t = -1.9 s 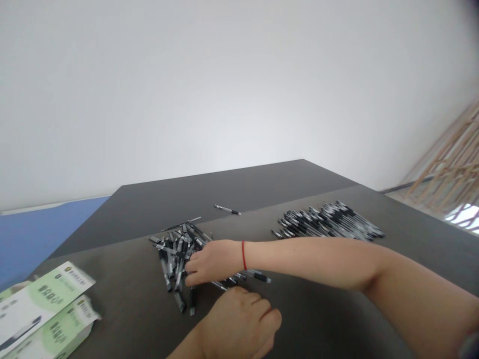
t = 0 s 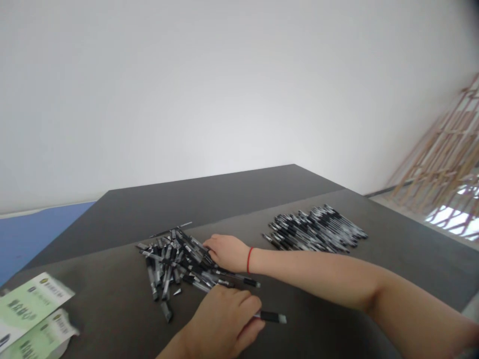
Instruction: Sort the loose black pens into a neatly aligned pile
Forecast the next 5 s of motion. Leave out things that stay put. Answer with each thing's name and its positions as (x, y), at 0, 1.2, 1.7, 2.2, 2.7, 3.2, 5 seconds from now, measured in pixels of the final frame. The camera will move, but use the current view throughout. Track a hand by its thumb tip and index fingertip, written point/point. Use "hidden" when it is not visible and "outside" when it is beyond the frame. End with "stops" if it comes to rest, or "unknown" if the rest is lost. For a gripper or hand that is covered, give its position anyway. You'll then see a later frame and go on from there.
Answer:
pen barrel with black grip: (266, 316) (273, 324) (275, 336) (274, 330) (243, 274) (240, 269) hidden
thin ink refill: hidden hidden hidden (201, 237) (243, 226) (270, 233) hidden
thin ink refill: (172, 229) (172, 229) (172, 229) (172, 229) (172, 229) (172, 229) (181, 193)
left hand: (259, 326)/(257, 318) (259, 328)/(261, 327) (262, 343)/(258, 337) (261, 336)/(257, 330) (243, 282)/(241, 295) (242, 275)/(242, 289) unknown
right hand: (210, 251)/(204, 250) (205, 266)/(200, 263) (175, 297)/(178, 294) (203, 250)/(209, 247) (240, 220)/(242, 223) (271, 226)/(271, 232) (182, 199)/(183, 194)

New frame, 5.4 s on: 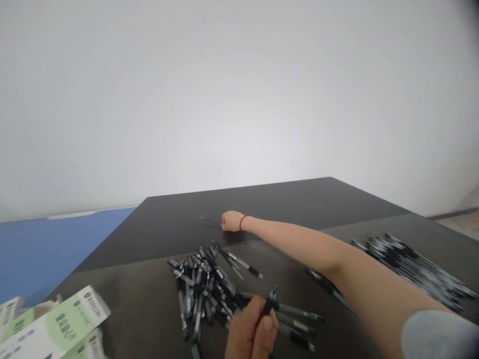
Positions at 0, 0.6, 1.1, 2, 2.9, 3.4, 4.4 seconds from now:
pen barrel with black grip: (267, 308) (296, 351) outside outside (285, 314) (294, 327) (296, 330)
silver cone pen tip: outside outside hidden hidden (341, 323) (333, 346) (334, 356)
left hand: (272, 319)/(278, 338) outside outside outside (282, 325)/(283, 324) (287, 335)/(289, 330) (288, 337)/(291, 330)
right hand: (221, 230)/(223, 225) (245, 270)/(241, 264) outside/(211, 358) outside (325, 313)/(323, 314) (318, 328)/(316, 333) (319, 336)/(323, 342)

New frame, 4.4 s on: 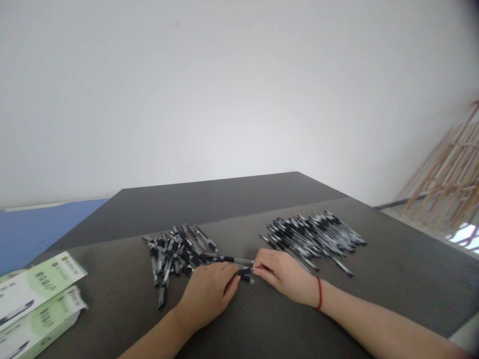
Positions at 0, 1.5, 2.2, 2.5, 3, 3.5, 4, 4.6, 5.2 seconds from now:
pen barrel with black grip: (242, 272) (249, 280) (239, 265) (238, 264) (240, 267) (245, 269) (275, 232) hidden hidden
silver cone pen tip: (253, 269) (263, 279) (253, 258) (251, 257) hidden hidden hidden hidden hidden
clear pen cap with black clip: hidden (224, 239) (260, 253) (262, 249) (255, 261) (259, 261) hidden hidden hidden
pen barrel with black grip: (244, 278) (244, 278) (244, 278) (244, 278) (244, 278) (244, 278) (244, 278) (244, 278) (251, 296)
left hand: (236, 278)/(240, 275) (241, 288)/(241, 291) (234, 272)/(235, 277) (233, 271)/(237, 273) (235, 274)/(243, 268) (240, 278)/(248, 272) (231, 275)/(238, 275) (236, 281)/(237, 280) (242, 298)/(243, 296)
right hand: (255, 271)/(258, 276) (226, 239)/(226, 239) (259, 253)/(262, 255) (265, 246)/(268, 249) (256, 259)/(260, 264) (250, 265)/(252, 265) (275, 228)/(278, 240) (274, 246)/(269, 243) (193, 245)/(189, 245)

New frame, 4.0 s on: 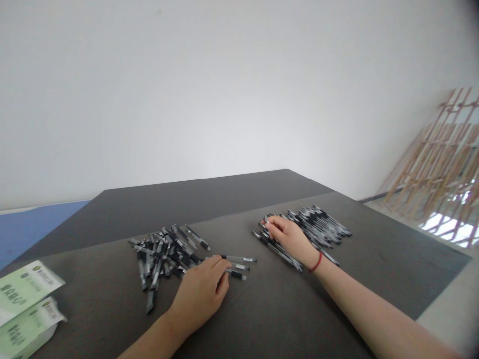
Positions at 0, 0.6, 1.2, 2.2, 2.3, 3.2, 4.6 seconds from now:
pen barrel with black grip: (234, 274) (236, 275) (243, 293) (249, 303) (250, 301) (228, 262) (228, 260)
left hand: (224, 273)/(230, 273) (228, 279)/(230, 278) (235, 295)/(236, 294) (244, 308)/(242, 306) (242, 306)/(242, 304) (223, 270)/(225, 272) (225, 268)/(225, 269)
right hand: (266, 225)/(270, 236) (266, 242)/(261, 240) (183, 245)/(179, 245) unknown

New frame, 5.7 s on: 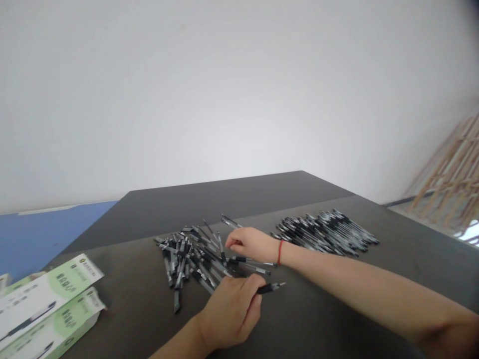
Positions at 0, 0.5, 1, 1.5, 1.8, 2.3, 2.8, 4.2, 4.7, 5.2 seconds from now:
pen barrel with black grip: (263, 289) (263, 288) (263, 291) (261, 287) (253, 282) (254, 280) (257, 282) (259, 283) (245, 263) (243, 262)
silver cone pen tip: hidden hidden hidden hidden hidden hidden hidden hidden (255, 257) (250, 266)
left hand: (258, 298)/(267, 292) (259, 300)/(266, 297) (258, 301)/(265, 298) (257, 297)/(263, 296) (252, 288)/(258, 290) (252, 287)/(258, 290) (254, 293)/(259, 293) (254, 294)/(260, 293) (248, 271)/(251, 264) (249, 268)/(251, 271)
right hand: (234, 248)/(229, 251) (207, 236)/(207, 239) (204, 243)/(205, 242) (215, 225)/(218, 223) (214, 226)/(213, 224) (219, 241)/(212, 241) (195, 230)/(188, 231) (194, 240)/(194, 240) (256, 264)/(255, 262) (251, 270)/(252, 265)

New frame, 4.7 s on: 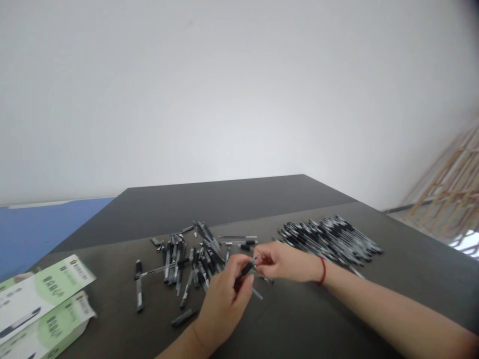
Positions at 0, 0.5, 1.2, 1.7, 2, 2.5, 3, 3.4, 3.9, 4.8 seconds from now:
pen barrel with black grip: (246, 269) (245, 269) (246, 267) (247, 267) (249, 271) (251, 273) (252, 273) (251, 273) (253, 276) (264, 292)
silver cone pen tip: (257, 263) (253, 273) (265, 259) (264, 258) (263, 265) (265, 269) (264, 269) (263, 271) (263, 275) (277, 291)
left hand: (249, 278)/(253, 271) (250, 276)/(253, 279) (246, 274)/(249, 271) (246, 275)/(249, 271) (248, 277)/(250, 275) (249, 279)/(250, 277) (248, 280)/(249, 276) (248, 279)/(249, 276) (249, 281)/(252, 274) (261, 299)/(262, 297)
right hand: (258, 271)/(257, 269) (253, 278)/(254, 272) (268, 259)/(267, 259) (267, 262)/(266, 262) (264, 268)/(264, 270) (263, 275)/(265, 276) (262, 277)/(262, 274) (262, 274)/(265, 276) (261, 279)/(266, 281) (213, 245)/(211, 246)

